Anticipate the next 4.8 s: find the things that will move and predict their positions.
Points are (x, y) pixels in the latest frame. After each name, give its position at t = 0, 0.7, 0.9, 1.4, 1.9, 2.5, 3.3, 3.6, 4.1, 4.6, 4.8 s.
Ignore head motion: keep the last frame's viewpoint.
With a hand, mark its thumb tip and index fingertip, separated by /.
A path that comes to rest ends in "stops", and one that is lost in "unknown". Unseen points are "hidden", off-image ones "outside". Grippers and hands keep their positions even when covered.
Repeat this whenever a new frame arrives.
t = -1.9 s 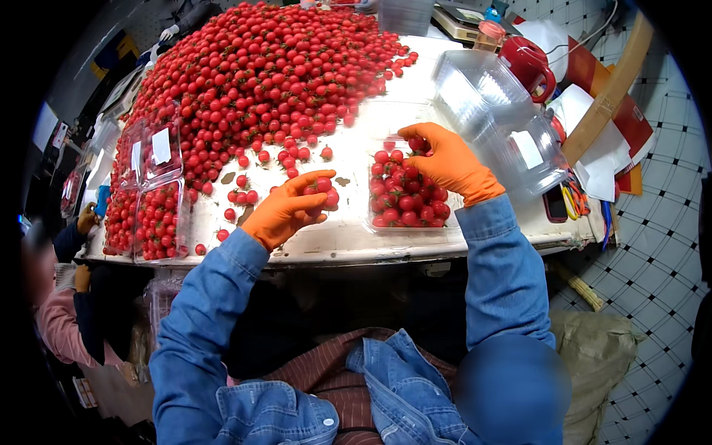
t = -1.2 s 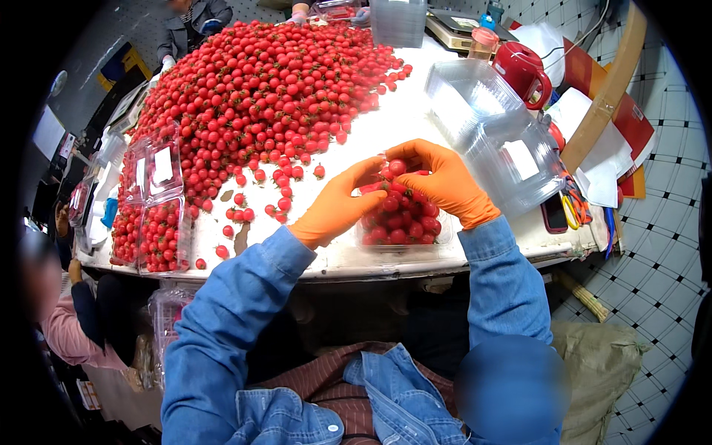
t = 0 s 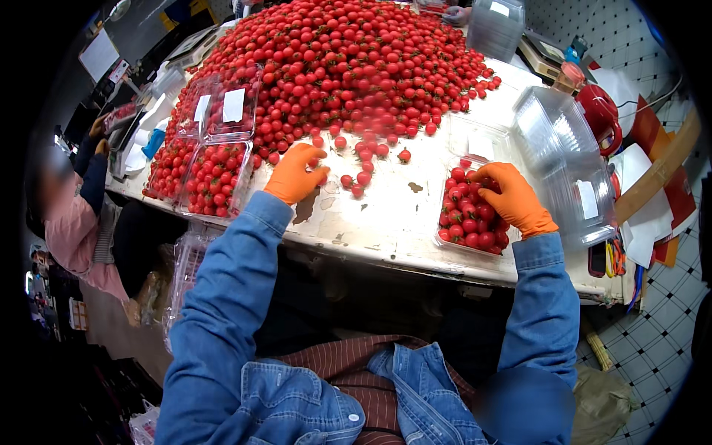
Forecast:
handful of cherry tomatoes: (357, 180) (347, 181) (347, 187) (369, 169) (422, 181) (460, 196) hidden hidden hidden hidden hidden
handful of cherry tomatoes: hidden hidden hidden hidden hidden hidden (284, 169) (290, 167) (305, 160) (354, 157) (408, 176)
left hand: (324, 172)/(322, 156) (334, 199)/(335, 167) (340, 204)/(344, 175) (366, 174)/(377, 160) (411, 165)/(421, 161) (466, 210)/(479, 185) (292, 206)/(276, 174) (303, 188)/(282, 153) (319, 162)/(314, 157) (331, 127)/(365, 140) (402, 145)/(421, 159)
right hand: (482, 192)/(477, 179) (354, 194)/(350, 170) (348, 195)/(347, 178) (380, 170)/(377, 151) (451, 171)/(441, 156) (509, 196)/(507, 176) (471, 167)/(469, 156) (447, 162)/(447, 152) (445, 165)/(444, 156) (480, 165)/(478, 156) (510, 160)/(508, 153)

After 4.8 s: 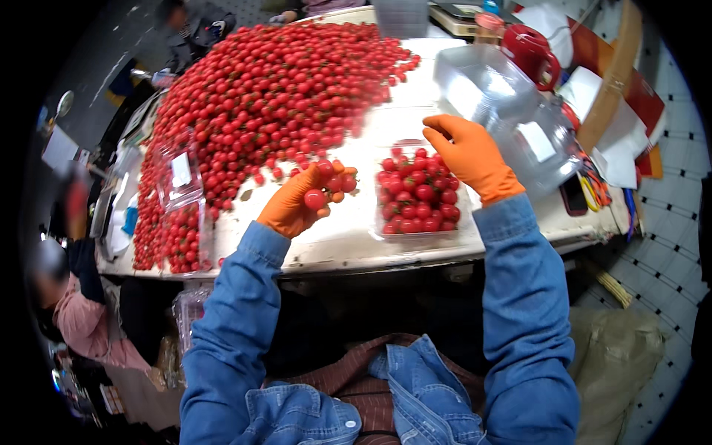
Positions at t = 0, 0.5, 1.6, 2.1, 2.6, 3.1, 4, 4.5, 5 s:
handful of cherry tomatoes: (329, 186) (432, 182) hidden hidden hidden hidden hidden hidden hidden
handful of cherry tomatoes: hidden hidden hidden (305, 175) (293, 194) (281, 190) (337, 200) (402, 170) (398, 172)
left hand: (313, 160)/(342, 164) (440, 209)/(449, 184) (350, 170)/(334, 147) (316, 183)/(310, 176) (301, 200)/(294, 190) (274, 162)/(288, 166) (326, 161)/(364, 169) (408, 158)/(404, 144) (403, 181)/(407, 150)
right hand: (428, 133)/(428, 126) (443, 134)/(444, 128) (341, 170)/(342, 157) (345, 164)/(345, 151) (358, 168)/(357, 155) (349, 180)/(349, 166) (379, 140)/(376, 129) (424, 159)/(418, 143) (430, 169)/(425, 152)

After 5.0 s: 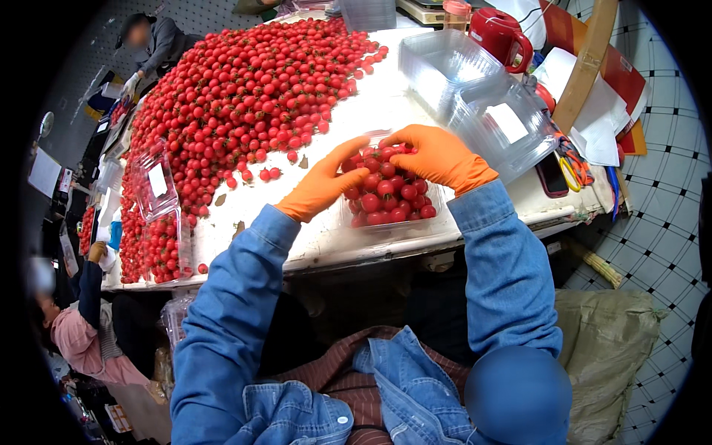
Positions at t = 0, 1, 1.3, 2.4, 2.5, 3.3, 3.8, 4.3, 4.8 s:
handful of cherry tomatoes: hidden hidden hidden hidden (230, 202) (250, 199) (250, 190) (333, 196) (335, 201)
left hand: (367, 174)/(370, 142) (364, 183)/(370, 162) (362, 165)/(360, 148) (289, 169)/(287, 149) (236, 164)/(231, 152) (257, 211)/(255, 193) (223, 184)/(257, 166) (323, 198)/(343, 173) (321, 216)/(344, 193)
right hand: (394, 159)/(388, 143) (413, 173)/(412, 158) (386, 156)/(384, 145) (410, 186)/(410, 179) (396, 186)/(401, 180) (322, 245)/(329, 232) (349, 181)/(353, 174) (376, 155)/(371, 148) (359, 187)/(350, 173)

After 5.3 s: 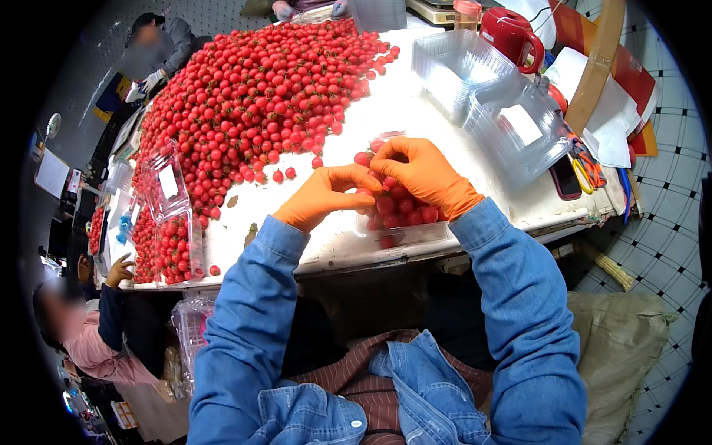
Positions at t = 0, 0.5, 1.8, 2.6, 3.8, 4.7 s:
clear clamshell box of cherry tomatoes: (400, 197) (400, 197) (400, 197) (400, 197) (407, 183) (242, 187)
handful of cherry tomatoes: (367, 195) (369, 180) hidden hidden hidden hidden
handful of cherry tomatoes: hidden hidden (282, 176) (320, 166) hidden hidden
left hand: (368, 199)/(375, 189) (368, 192)/(372, 173) (288, 144)/(284, 133) (314, 153)/(327, 145) (370, 216)/(363, 229) (195, 216)/(202, 212)
right hand: (378, 162)/(377, 164) (378, 300)/(364, 300) (364, 345)/(369, 322) (359, 338)/(361, 319) (440, 127)/(437, 138) (293, 122)/(288, 132)

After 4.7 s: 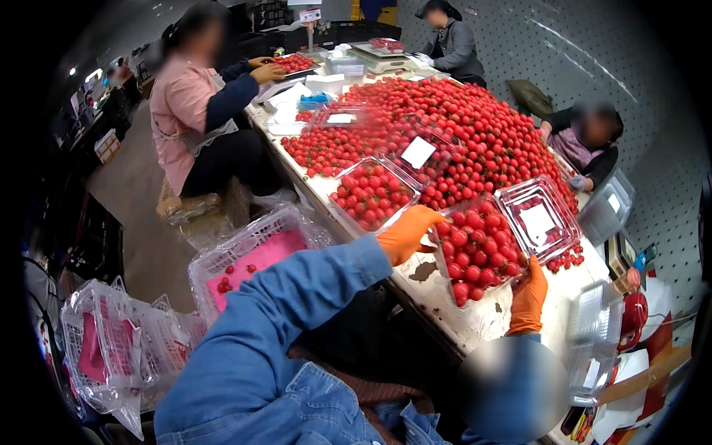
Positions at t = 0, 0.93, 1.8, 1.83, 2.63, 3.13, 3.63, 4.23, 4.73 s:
clear clamshell box of cherry tomatoes: (481, 247) (382, 197) stops
clear clamshell box of cherry tomatoes: (373, 195) (341, 153) (339, 141) stops
empty clear clamshell box with white label: hidden hidden (590, 349) (591, 348) (546, 308) (483, 310) (487, 306) (482, 305) (494, 334)
stack of clear clamshell boxes: (593, 339) (593, 339) (593, 339) (593, 339) (593, 339) (593, 339) (581, 326) (570, 356) (591, 375)
left hand: (443, 219)/(444, 221) (313, 138)/(315, 138) (462, 204)/(464, 209) (475, 223)/(476, 229) (499, 286)/(502, 286) (486, 242)/(493, 234) (486, 290)/(491, 275) (481, 289)/(485, 276) (493, 312)/(499, 303)
right hand: (535, 254)/(524, 252) (418, 150)/(418, 151) (597, 321)/(595, 324) (599, 321)/(598, 322) (571, 349)/(574, 344) (571, 320)/(582, 305) (562, 328)/(568, 319) (579, 386)/(575, 382) (609, 383)/(610, 378)

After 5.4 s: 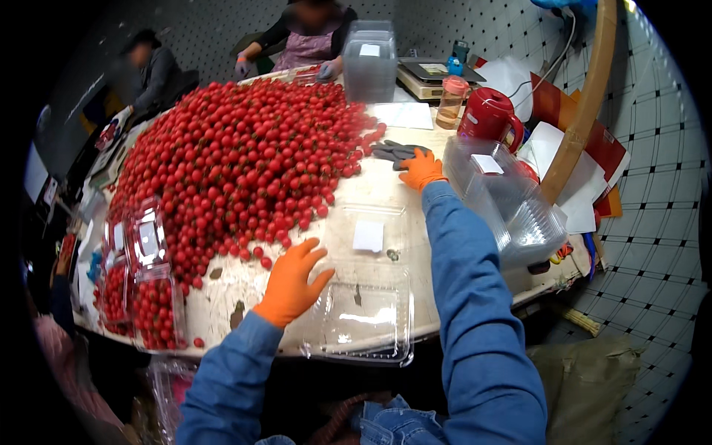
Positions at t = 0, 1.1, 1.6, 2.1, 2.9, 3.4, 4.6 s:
empty clear clamshell box with white label: (365, 278) (386, 242) (408, 223) (411, 224) (411, 224) (407, 232) (393, 245)
left hand: (330, 272)/(326, 252) (366, 270)/(356, 241) (257, 204)/(249, 174) (269, 253)/(265, 223) (259, 313)/(251, 273) (294, 290)/(284, 256) (289, 245)/(293, 236)
right hand: (404, 174)/(404, 166) (324, 259)/(315, 232) (364, 263)/(367, 237) (306, 228)/(308, 194) (276, 324)/(261, 282) (370, 267)/(382, 235) (296, 331)/(285, 296)

